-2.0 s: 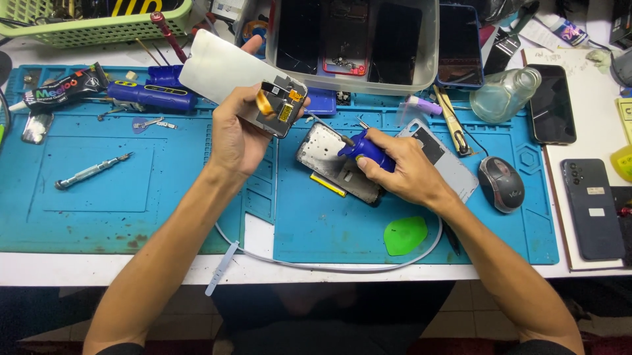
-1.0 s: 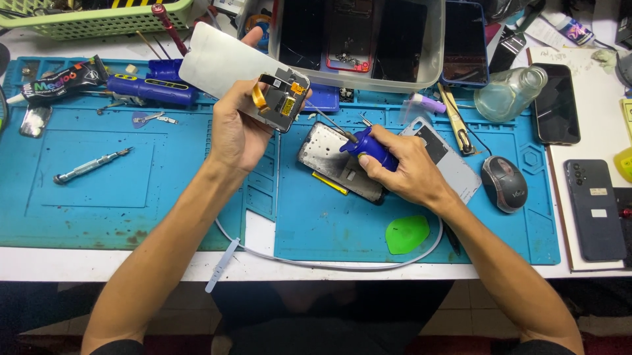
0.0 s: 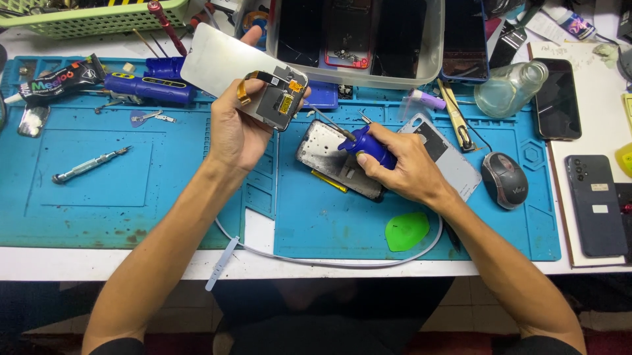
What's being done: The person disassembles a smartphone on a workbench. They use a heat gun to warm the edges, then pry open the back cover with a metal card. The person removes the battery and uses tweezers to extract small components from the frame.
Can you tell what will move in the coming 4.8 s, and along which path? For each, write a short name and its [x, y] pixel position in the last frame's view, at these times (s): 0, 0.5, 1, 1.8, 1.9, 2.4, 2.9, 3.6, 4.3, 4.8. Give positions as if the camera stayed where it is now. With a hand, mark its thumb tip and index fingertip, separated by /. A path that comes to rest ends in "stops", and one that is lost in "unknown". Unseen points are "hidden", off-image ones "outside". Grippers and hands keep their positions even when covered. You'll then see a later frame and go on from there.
phone display panel with orange flex cable: [243, 76] [243, 78] [246, 79] [271, 105] [273, 114] [279, 123] [277, 121] [307, 115] [309, 108] [282, 120]
blue corded rotary tool with metal rod: [375, 150] [374, 152] [374, 152] [387, 141] [388, 143] [383, 150] [376, 159] [412, 130] [391, 140] [391, 140]
left hand: [261, 64]/[265, 56] [261, 67]/[269, 58] [258, 68]/[267, 56] [280, 86]/[302, 69] [295, 88]/[300, 76] [298, 109]/[300, 94] [291, 106]/[291, 92] [290, 106]/[292, 88] [308, 124]/[310, 87] [292, 104]/[299, 85]
right hand: [359, 154]/[361, 145] [357, 156]/[359, 147] [357, 157]/[359, 148] [371, 146]/[378, 146] [372, 150]/[370, 136] [365, 156]/[366, 136] [355, 165]/[357, 139] [403, 122]/[396, 116] [372, 144]/[376, 125] [371, 143]/[378, 125]

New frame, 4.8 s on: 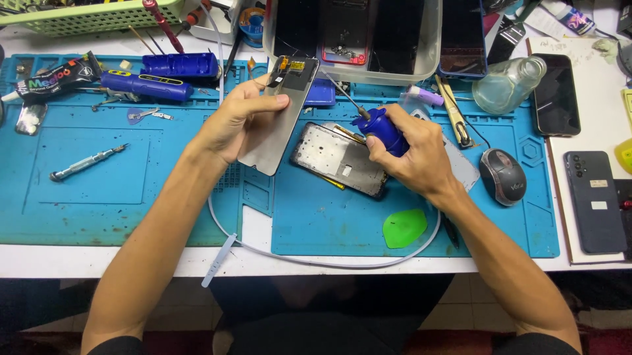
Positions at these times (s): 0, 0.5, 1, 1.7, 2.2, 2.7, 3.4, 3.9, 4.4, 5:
phone display panel with orange flex cable: [278, 115] [278, 119] [274, 117] [316, 149] [317, 154] [323, 145] [333, 82] [341, 28] [348, 21] [348, 29]
blue corded rotary tool with metal rod: [388, 135] [387, 136] [375, 149] [399, 138] [395, 143] [401, 137] [398, 136] [423, 123] [421, 122] [413, 126]
left hand: [288, 99]/[296, 80] [286, 103]/[296, 85] [284, 103]/[291, 87] [332, 152]/[346, 109] [334, 152]/[349, 115] [340, 144]/[346, 110] [323, 115]/[315, 68] [328, 27]/[310, 21] [335, 22]/outside [345, 75]/[321, 90]
right hand: [367, 139]/[375, 120] [365, 141]/[373, 119] [355, 154]/[360, 128] [364, 138]/[376, 118] [361, 147]/[371, 123] [372, 128]/[381, 116] [367, 135]/[383, 111] [404, 101]/[411, 94] [408, 98]/[413, 92] [395, 100]/[393, 95]

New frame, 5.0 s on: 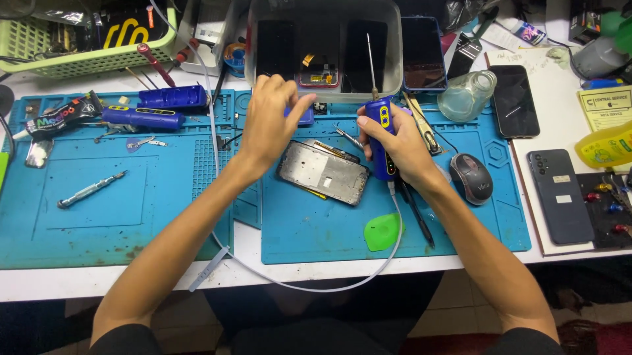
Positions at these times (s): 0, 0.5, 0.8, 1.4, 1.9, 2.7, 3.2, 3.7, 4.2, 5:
blue corded rotary tool with metal rod: [382, 138] [383, 137] [379, 141] [392, 133] [419, 114] [393, 123] [399, 124] stops
gray metal phone frame: [323, 173] [318, 170] [306, 162] [246, 123] [258, 129] [260, 146] [260, 153] [275, 152] [304, 149] [292, 151]
left hand: [314, 99]/[294, 112] [294, 192]/[303, 140] [290, 187]/[295, 135] [217, 84]/[271, 93] [226, 91]/[282, 102] [237, 109]/[287, 113] [256, 112]/[300, 127] [259, 110]/[299, 125] [292, 136]/[298, 118] [295, 137]/[296, 124]
right hand: [358, 118]/[358, 113] [362, 112]/[357, 111] [368, 108]/[353, 113] [367, 141]/[375, 111] [400, 127]/[400, 89] [374, 132]/[374, 107] [351, 137]/[349, 128] [342, 140]/[342, 129] [372, 108]/[378, 107] [346, 133]/[345, 130]

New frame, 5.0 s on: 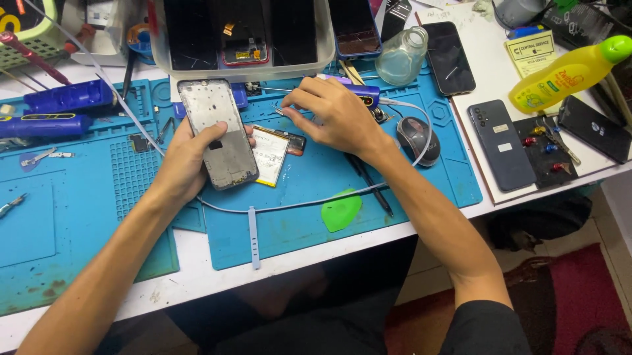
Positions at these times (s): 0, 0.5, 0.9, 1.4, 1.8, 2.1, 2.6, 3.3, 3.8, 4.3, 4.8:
gray metal phone frame: [219, 134] [219, 134] [111, 186] [2, 240] [12, 248] outside outside outside outside [22, 215] [228, 121]
blue rotary tool with open casing: [41, 126] [41, 126] [41, 126] [41, 126] [41, 126] [35, 127] [29, 126] [27, 136] [18, 146] [20, 151] [20, 151]
left hand: [229, 122]/[229, 108] [230, 121]/[231, 109] [123, 170]/[129, 151] [12, 222]/[24, 202] [16, 230]/[29, 217] outside outside outside outside [19, 191]/[28, 185] [245, 107]/[247, 98]
right hand: [287, 111]/[285, 107] [282, 112]/[282, 111] [184, 161]/[186, 158] [40, 190]/[28, 191] [54, 161]/[39, 151] [56, 139]/[24, 111] [38, 138]/[7, 114] outside/[14, 135] outside [91, 163]/[78, 156] [270, 138]/[276, 136]

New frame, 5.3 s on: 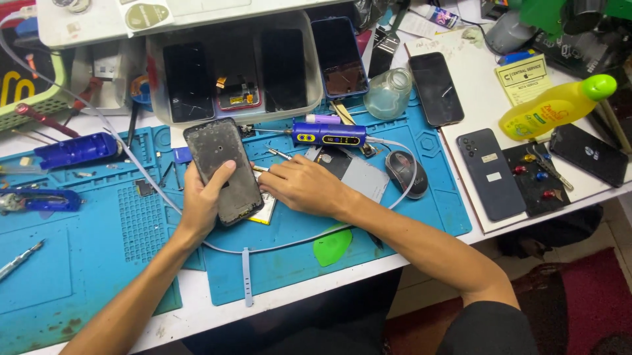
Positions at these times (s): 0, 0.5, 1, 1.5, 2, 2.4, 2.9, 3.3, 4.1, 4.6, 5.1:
gray metal phone frame: [224, 172] [222, 171] [227, 173] [228, 173] [278, 162] [291, 163] [214, 173] [198, 177] stops
long metal tweezers: hidden hidden hidden hidden hidden hidden [371, 106] [337, 110] [288, 172] [316, 138] [312, 150]
left hand: [238, 157]/[240, 150] [230, 165]/[228, 153] [236, 163]/[238, 155] [236, 163]/[239, 155] [285, 155]/[286, 144] [299, 154]/[299, 144] [218, 165]/[219, 155] [204, 162]/[204, 160] [202, 166]/[203, 157] stops
right hand: [263, 186]/[263, 181] [366, 104]/[353, 100] [364, 119]/[356, 107] [359, 121]/[359, 117] [361, 118]/[355, 110] [363, 117]/[354, 111] [396, 113]/[388, 97] [326, 144]/[314, 130] [285, 181]/[275, 176] [309, 148]/[302, 135] [305, 159]/[303, 150]

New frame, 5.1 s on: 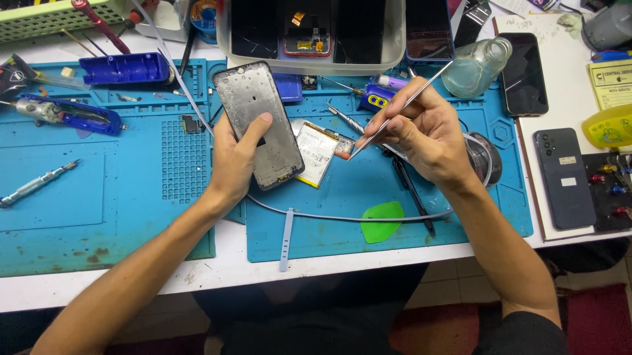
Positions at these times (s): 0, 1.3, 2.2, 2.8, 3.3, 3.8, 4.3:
gray metal phone frame: [259, 125] [304, 185] [301, 175] [299, 170] [310, 174] [317, 168] [152, 175]
long metal tweezers: [401, 109] [349, 129] [321, 112] [314, 105] [324, 117] [263, 106] [38, 143]
left hand: [267, 113]/[269, 104] [326, 167]/[332, 181] [318, 147]/[319, 162] [311, 141]/[312, 156] [321, 150]/[321, 168] [267, 150]/[274, 163] [91, 175]/[84, 182]
right hand: [390, 119]/[389, 109] [341, 138]/[331, 136] [337, 144]/[329, 128] [336, 140]/[328, 136] [328, 148]/[328, 146] [321, 129]/[319, 121] [100, 142]/[82, 147]

